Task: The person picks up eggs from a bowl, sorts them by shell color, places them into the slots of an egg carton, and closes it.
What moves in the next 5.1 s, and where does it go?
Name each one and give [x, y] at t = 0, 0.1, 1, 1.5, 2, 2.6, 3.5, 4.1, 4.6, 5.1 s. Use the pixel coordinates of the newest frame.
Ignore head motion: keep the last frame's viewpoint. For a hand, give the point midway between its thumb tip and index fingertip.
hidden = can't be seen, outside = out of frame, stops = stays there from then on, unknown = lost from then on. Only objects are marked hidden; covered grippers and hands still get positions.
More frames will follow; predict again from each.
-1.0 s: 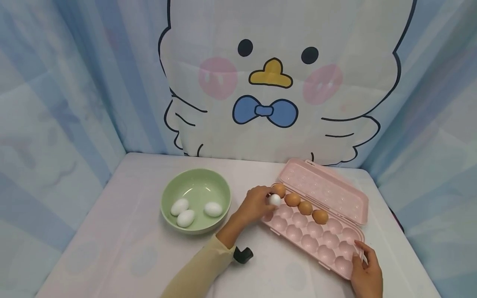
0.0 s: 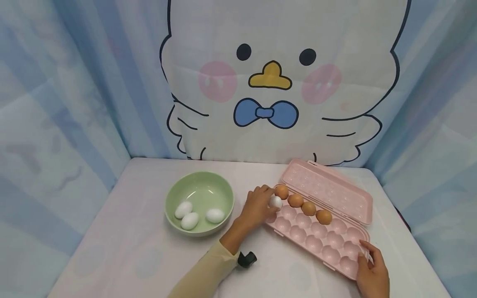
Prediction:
white egg: [183, 209] [183, 209] [183, 209] [194, 207] [211, 205] [224, 191] [272, 195] [290, 208] [290, 212] [289, 212]
left hand: [278, 200] [278, 198] [203, 202] [203, 206] [218, 206] [231, 192] [275, 195] [294, 208] [294, 213] [293, 213]

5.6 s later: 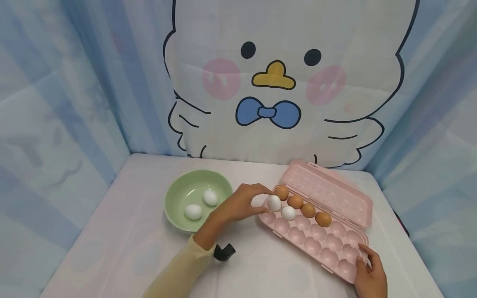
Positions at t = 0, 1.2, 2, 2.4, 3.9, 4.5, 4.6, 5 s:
white egg: [193, 212] [219, 211] [225, 199] [250, 193] [303, 222] stops
left hand: [270, 201] [227, 210] [232, 200] [257, 195] [308, 223] [308, 222] [307, 221] [287, 211]

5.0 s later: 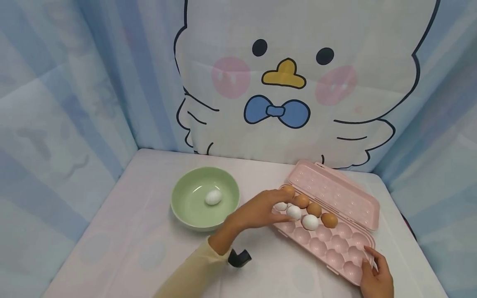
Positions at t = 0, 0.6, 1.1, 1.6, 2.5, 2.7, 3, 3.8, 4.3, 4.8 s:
white egg: [213, 197] [213, 196] [227, 202] [231, 189] [250, 188] [258, 190] [279, 195] [313, 214] [320, 222] [323, 226]
left hand: [294, 211] [219, 192] [233, 203] [236, 190] [255, 189] [264, 192] [283, 196] [316, 216] [324, 222] [327, 226]

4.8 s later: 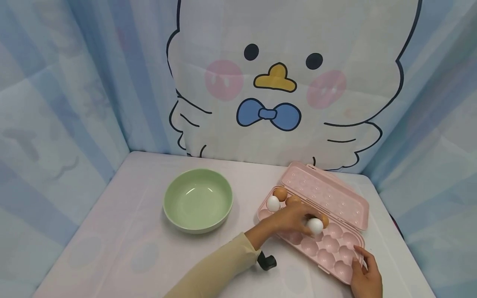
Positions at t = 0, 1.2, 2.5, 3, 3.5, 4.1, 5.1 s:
left hand: [319, 226] [319, 235] [295, 176] [288, 175] [287, 171] [288, 172] [289, 175]
right hand: [357, 251] [357, 250] [366, 230] [363, 216] [366, 212] [372, 213] [388, 225]

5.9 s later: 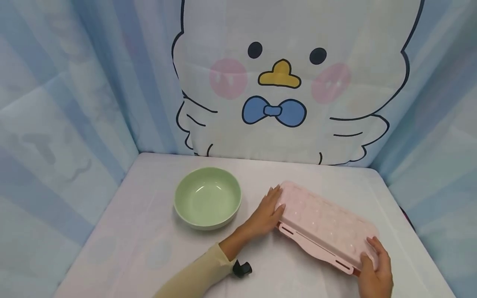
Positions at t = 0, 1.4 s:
left hand: [284, 195] [295, 220]
right hand: [371, 244] [331, 241]

